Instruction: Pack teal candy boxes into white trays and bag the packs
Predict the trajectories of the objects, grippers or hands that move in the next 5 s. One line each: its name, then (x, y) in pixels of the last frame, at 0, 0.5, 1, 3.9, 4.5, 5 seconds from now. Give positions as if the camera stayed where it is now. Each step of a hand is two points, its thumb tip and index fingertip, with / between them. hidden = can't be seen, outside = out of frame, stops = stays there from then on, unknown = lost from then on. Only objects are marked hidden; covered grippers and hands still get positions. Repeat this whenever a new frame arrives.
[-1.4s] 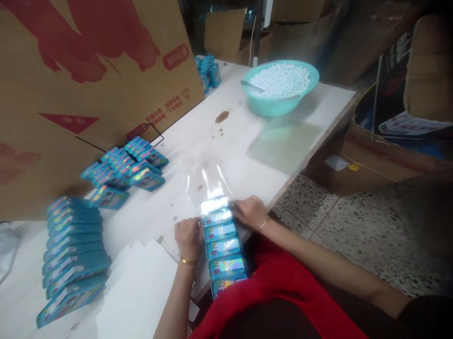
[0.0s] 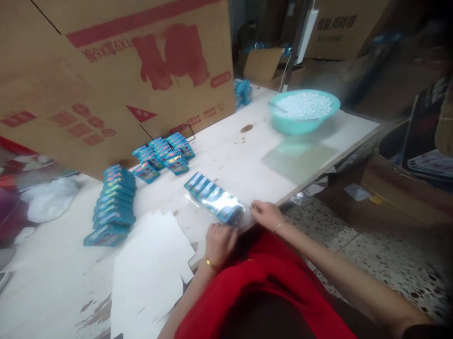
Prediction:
tray pack of teal candy boxes: (214, 198) (214, 197) (229, 194) outside hidden hidden
clear plastic bag: (221, 202) (220, 198) (233, 192) outside hidden hidden
left hand: (234, 234)/(231, 241) (187, 186)/(185, 189) (203, 210)/(206, 211) outside outside/(160, 326) (156, 303)/(160, 315)
right hand: (252, 209)/(253, 214) (244, 197)/(244, 203) (270, 170)/(259, 183) outside (184, 309)/(172, 288) (191, 310)/(178, 290)

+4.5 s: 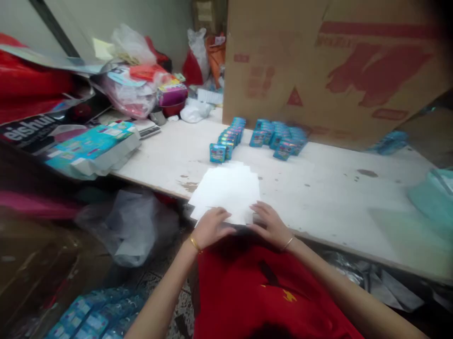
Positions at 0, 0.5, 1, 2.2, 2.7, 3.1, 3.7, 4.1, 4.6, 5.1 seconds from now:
white and teal cardboard tray: (228, 191) (232, 188) (256, 157) (294, 201) (300, 197) (304, 195) (300, 191) (300, 192) (294, 191) (292, 196)
left hand: (234, 229)/(233, 218) (237, 205)/(231, 213) (250, 161)/(249, 169) (284, 211)/(284, 215) (304, 220)/(300, 224) (320, 231)/(315, 221) (310, 211)/(308, 210) (302, 218)/(294, 191) (302, 210)/(291, 197) (305, 216)/(292, 186)
right hand: (251, 225)/(251, 208) (257, 231)/(259, 211) (279, 216)/(288, 200) (330, 228)/(321, 226) (334, 226)/(325, 224) (329, 231)/(319, 221) (325, 226)/(325, 212) (319, 226)/(310, 211) (305, 217)/(303, 218) (308, 219)/(306, 223)

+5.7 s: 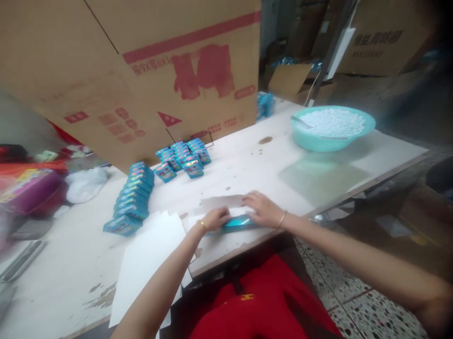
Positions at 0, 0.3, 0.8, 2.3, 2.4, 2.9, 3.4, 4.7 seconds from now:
white and teal cardboard tray: (230, 211) (227, 214) (226, 215) (239, 210) (239, 211) (235, 217) (233, 209) (234, 208)
left hand: (232, 216)/(229, 220) (231, 234)/(226, 227) (228, 234)/(224, 235) (249, 255)/(253, 240) (249, 260)/(251, 243) (233, 242)/(233, 245) (214, 226)/(200, 214) (234, 230)/(219, 218)
right hand: (248, 217)/(240, 210) (241, 229)/(242, 228) (242, 230)/(243, 229) (255, 236)/(255, 236) (253, 234)/(252, 233) (269, 249)/(249, 233) (249, 230)/(250, 235) (246, 236)/(243, 239)

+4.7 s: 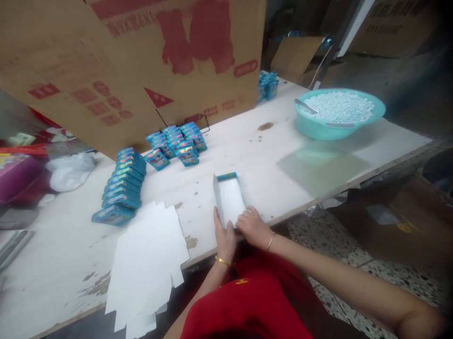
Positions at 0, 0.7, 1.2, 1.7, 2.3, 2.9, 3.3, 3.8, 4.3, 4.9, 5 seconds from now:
white and teal cardboard tray: (230, 199) (240, 201) (235, 202) (233, 192) (218, 178) stops
bunch of three teal candy boxes: (188, 153) (188, 153) (188, 153) (188, 153) (188, 153) (197, 147) (198, 142) (198, 136) (221, 150) (219, 148) (214, 148)
left hand: (230, 221)/(214, 209) (234, 206)/(232, 208) (228, 218)/(229, 216) (240, 210)/(240, 210) (188, 156)/(185, 142) (200, 154)/(199, 133) (202, 153)/(202, 131) (201, 146)/(192, 122) (218, 162)/(221, 138) (218, 161)/(218, 140) (211, 142)/(206, 121)
right hand: (242, 226)/(239, 229) (264, 198)/(254, 199) (252, 211)/(251, 215) (252, 190)/(246, 187) (237, 184)/(241, 166) (232, 176)/(231, 160) (232, 175)/(230, 160) (230, 175)/(229, 158) (230, 174)/(228, 161) (230, 173)/(230, 154) (230, 172)/(232, 152)

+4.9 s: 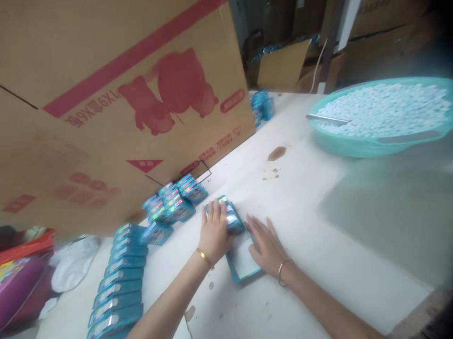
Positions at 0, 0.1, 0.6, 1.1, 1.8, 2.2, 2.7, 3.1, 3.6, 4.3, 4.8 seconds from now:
bunch of three teal candy boxes: (229, 216) (219, 219) stops
bunch of three teal candy boxes: (192, 188) (192, 188) (193, 189) (209, 272) (235, 250) (230, 252) stops
clear plastic bag: hidden hidden hidden hidden hidden (440, 218) (440, 218) (443, 215) (427, 219) (420, 220) (414, 226)
left hand: (233, 231)/(224, 201) (217, 208)/(203, 181) (200, 192)/(183, 167) (216, 315)/(173, 250) (247, 276)/(237, 230) (248, 280)/(228, 235) (322, 330)/(321, 296) outside/(346, 309) outside/(361, 331) outside/(372, 326) outside/(375, 330)
right hand: (254, 246)/(246, 216) (254, 244)/(248, 214) (251, 242)/(246, 215) (249, 235)/(241, 225) (246, 241)/(242, 225) (254, 238)/(253, 228) (369, 207)/(371, 208) (371, 199)/(368, 203) (364, 202)/(364, 204) (365, 204)/(368, 205) (368, 205)/(367, 207)

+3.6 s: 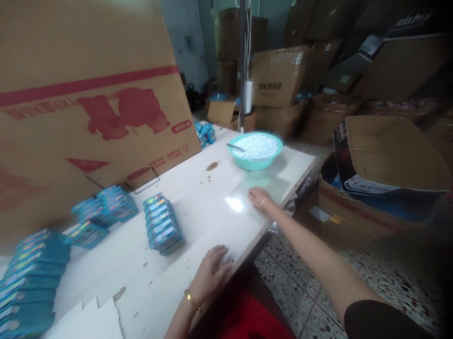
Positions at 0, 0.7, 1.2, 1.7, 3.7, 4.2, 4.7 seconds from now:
white and teal cardboard tray: (171, 242) (171, 242) (171, 242) (171, 242) (171, 242) (171, 242) (179, 235)
bunch of three teal candy boxes: (166, 234) (166, 234) (166, 234) (166, 234) (166, 234) (166, 234) (174, 227)
clear plastic bag: (255, 193) (253, 194) (250, 196) (216, 236) (199, 247) (196, 235) (202, 212)
left hand: (229, 263)/(230, 251) (231, 250)/(232, 244) (234, 252)/(235, 248) (213, 245)/(212, 246) (227, 259)/(229, 247) (132, 221)/(154, 221) (154, 207)/(169, 207)
right hand: (249, 194)/(250, 196) (249, 195)/(251, 197) (249, 195)/(250, 197) (215, 234)/(218, 240) (222, 256)/(210, 242) (210, 241)/(207, 234) (206, 230)/(197, 221)

